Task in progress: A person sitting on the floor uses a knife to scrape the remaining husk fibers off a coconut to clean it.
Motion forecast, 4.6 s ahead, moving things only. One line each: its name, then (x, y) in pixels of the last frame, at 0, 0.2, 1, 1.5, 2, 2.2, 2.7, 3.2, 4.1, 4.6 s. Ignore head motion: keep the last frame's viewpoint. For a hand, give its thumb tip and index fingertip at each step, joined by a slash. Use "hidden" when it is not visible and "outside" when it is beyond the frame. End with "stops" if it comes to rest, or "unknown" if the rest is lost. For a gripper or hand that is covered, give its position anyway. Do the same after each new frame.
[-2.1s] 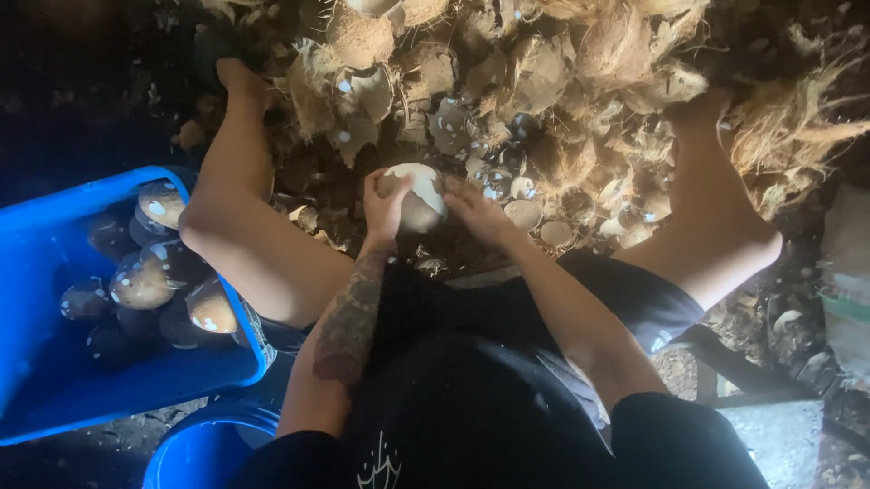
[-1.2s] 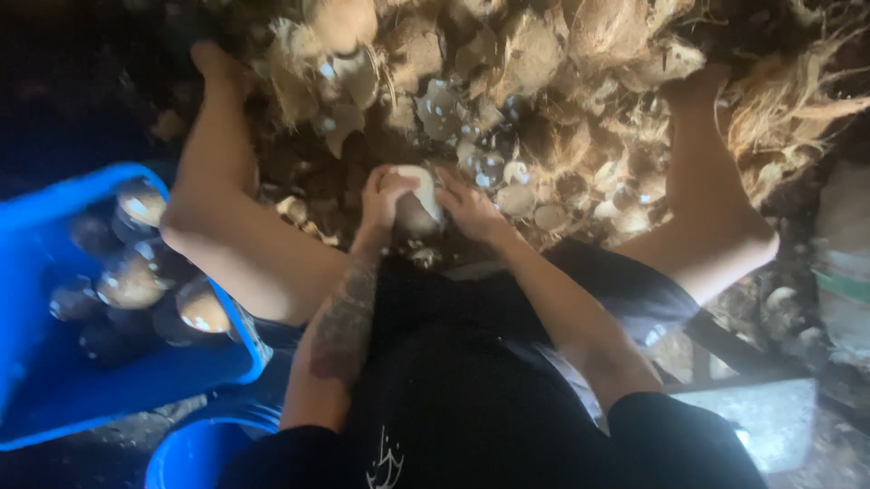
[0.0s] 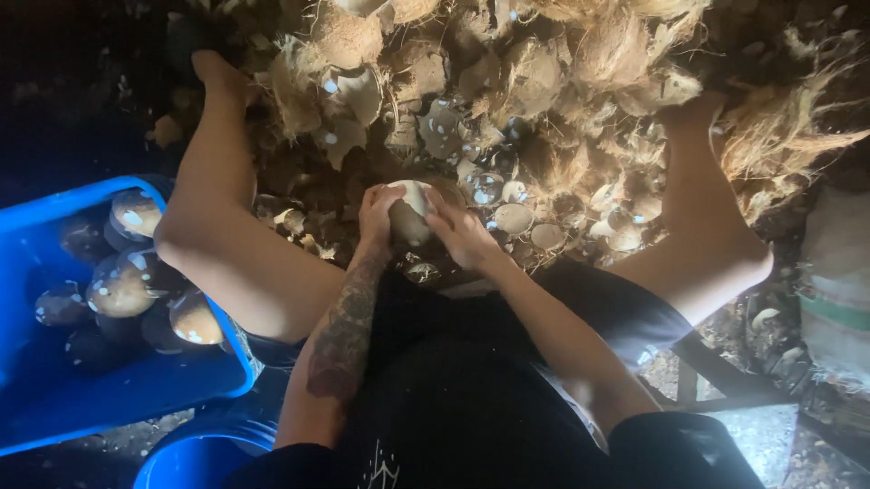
right hand: (426, 213)/(424, 193) (427, 193)/(424, 184) (435, 224)/(431, 216) (423, 200)/(423, 187) (444, 202)/(447, 194) (432, 223)/(439, 193) (431, 214)/(428, 189) (423, 217)/(421, 191) (430, 221)/(433, 206) (426, 196)/(425, 181)

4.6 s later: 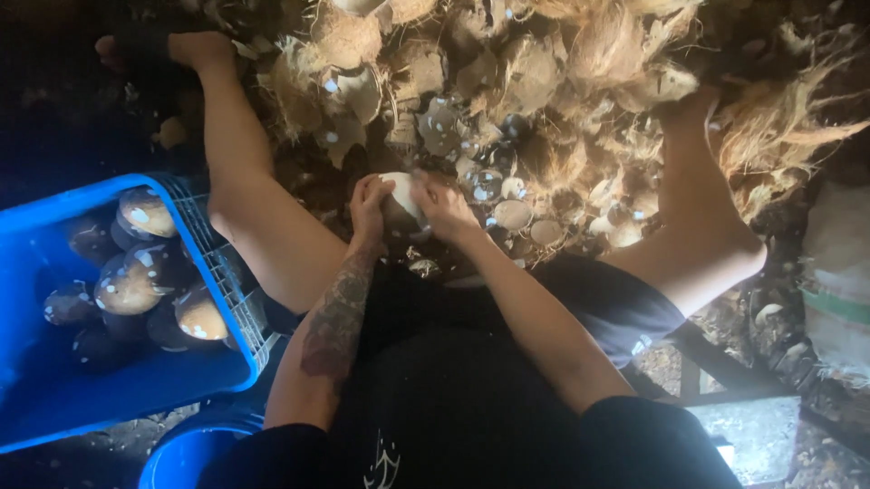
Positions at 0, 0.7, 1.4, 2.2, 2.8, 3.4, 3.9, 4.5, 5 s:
partly shelled coconut: (401, 202) (404, 207) (417, 217) (409, 211) (408, 209) (407, 209) (404, 207) (407, 209) (408, 218)
knife: (425, 205) (424, 201) (443, 191) (432, 191) stops
left hand: (397, 184)/(384, 179) (392, 171)/(402, 191) (416, 193)/(399, 186) (417, 193)/(389, 182) (413, 186)/(385, 180) (406, 189)/(385, 188) (401, 184)/(379, 187) (407, 188)/(381, 187) (418, 196)/(385, 185)
right hand: (419, 195)/(419, 181) (424, 219)/(422, 189) (441, 190)/(441, 194) (432, 188)/(430, 198) (424, 208)/(424, 187) (431, 210)/(428, 193) (423, 193)/(426, 184) (429, 210)/(438, 191) (430, 181)/(427, 196)

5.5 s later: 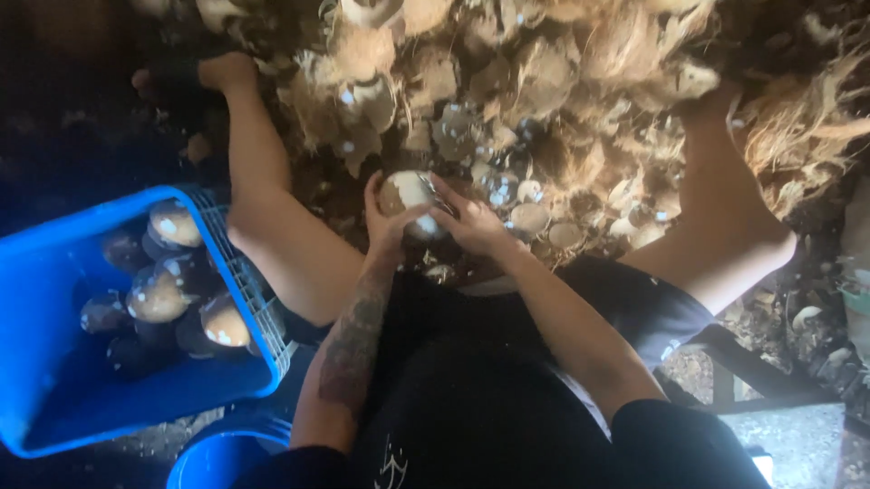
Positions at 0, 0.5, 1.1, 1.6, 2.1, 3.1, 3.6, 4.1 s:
partly shelled coconut: (411, 204) (407, 199) (417, 215) (423, 223) (406, 213) (415, 214) (407, 210) (408, 211)
knife: (435, 193) (430, 187) hidden hidden (437, 201) (442, 199) (435, 212) (437, 212)
left hand: (433, 203)/(386, 176) (429, 199)/(387, 179) (434, 214)/(404, 193) (440, 236)/(421, 196) (414, 196)/(387, 192) (441, 225)/(404, 190) (431, 211)/(399, 193) (434, 222)/(401, 192)
right hand: (434, 215)/(437, 186) (425, 198)/(429, 181) (439, 218)/(443, 207) (445, 202)/(443, 201) (446, 217)/(445, 200) (439, 205)/(437, 205) (441, 231)/(436, 207) (440, 228)/(439, 211)

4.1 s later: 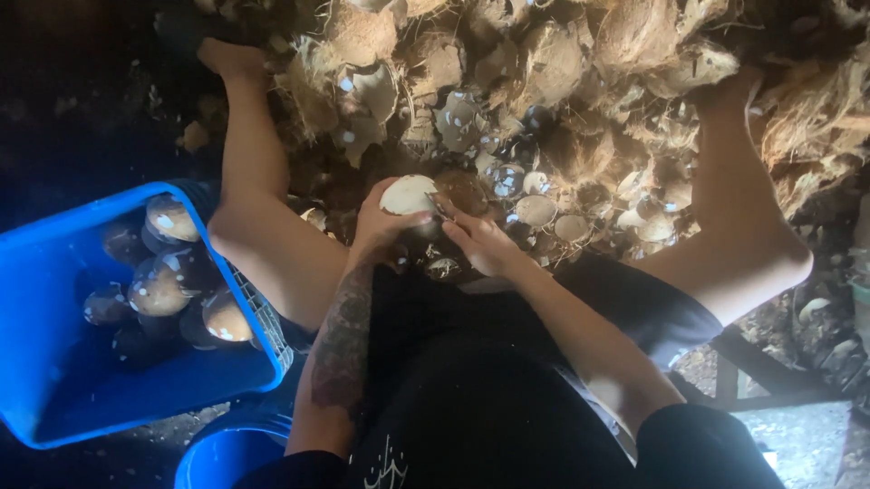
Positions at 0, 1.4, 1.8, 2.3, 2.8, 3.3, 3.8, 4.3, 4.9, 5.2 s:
knife: (439, 206) (450, 201) (436, 209) (438, 208) (427, 206) (435, 209) (446, 208) (445, 209) (446, 204) (476, 169)
left hand: (435, 216)/(402, 184) (433, 219)/(401, 193) (432, 216)/(399, 190) (435, 223)/(403, 189) (429, 222)/(401, 181) (432, 223)/(401, 187) (435, 232)/(408, 191) (440, 237)/(418, 190) (436, 221)/(407, 184) (429, 209)/(407, 184)
right hand: (442, 224)/(441, 204) (453, 208)/(453, 212) (445, 223)/(436, 199) (441, 214)/(440, 214) (432, 226)/(430, 204) (440, 226)/(444, 223) (453, 213)/(452, 209) (446, 223)/(451, 221) (453, 222)/(452, 194) (479, 182)/(475, 162)

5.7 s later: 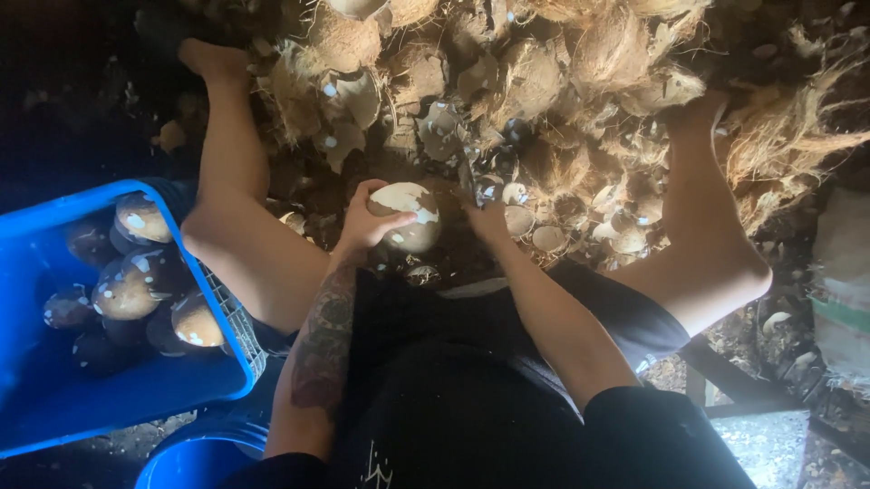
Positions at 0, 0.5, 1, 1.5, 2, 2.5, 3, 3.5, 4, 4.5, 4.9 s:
knife: (468, 179) (423, 196) (434, 183) (424, 200) (453, 206) (429, 196) (452, 189) (415, 206) (423, 194) (455, 186) (411, 208)
right hand: (461, 200)/(483, 182) (443, 232)/(448, 216) (450, 213)/(454, 205) (450, 245)/(449, 223) (461, 225)/(463, 217) (446, 242)/(447, 227) (464, 225)/(466, 223) (441, 238)/(444, 220) (451, 227)/(445, 206) (468, 235)/(468, 221) (442, 237)/(435, 210)

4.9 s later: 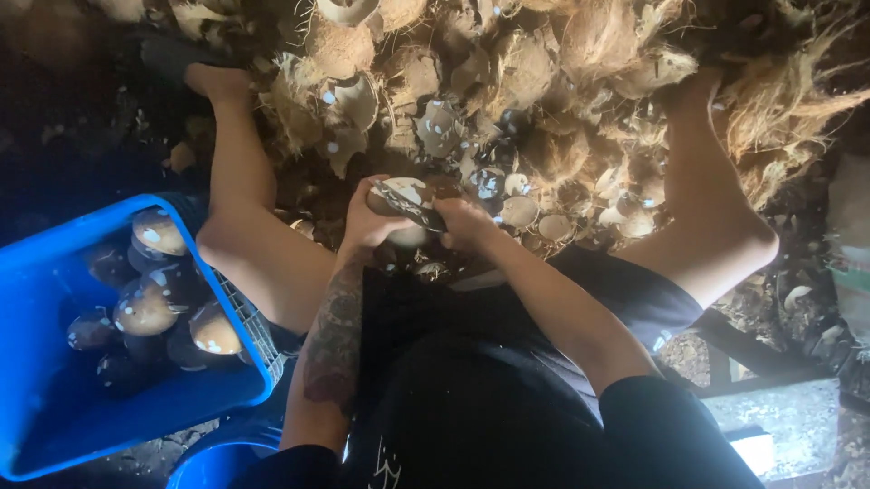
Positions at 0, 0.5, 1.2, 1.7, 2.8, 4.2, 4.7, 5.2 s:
knife: (411, 208) (415, 196) (403, 204) (430, 194) (415, 208) (442, 205) (422, 205) (431, 207)
left hand: (419, 221)/(392, 178) (415, 210)/(386, 179) (420, 217)/(389, 183) (423, 219)/(391, 186) (425, 227)/(393, 184) (416, 208)/(391, 186) (407, 203)/(385, 182) (422, 222)/(389, 189)
right hand: (443, 234)/(434, 209) (451, 224)/(435, 205) (435, 229)/(430, 211) (458, 226)/(456, 214) (446, 234)/(442, 217) (458, 237)/(455, 212) (455, 232)/(449, 217) (457, 234)/(456, 221)

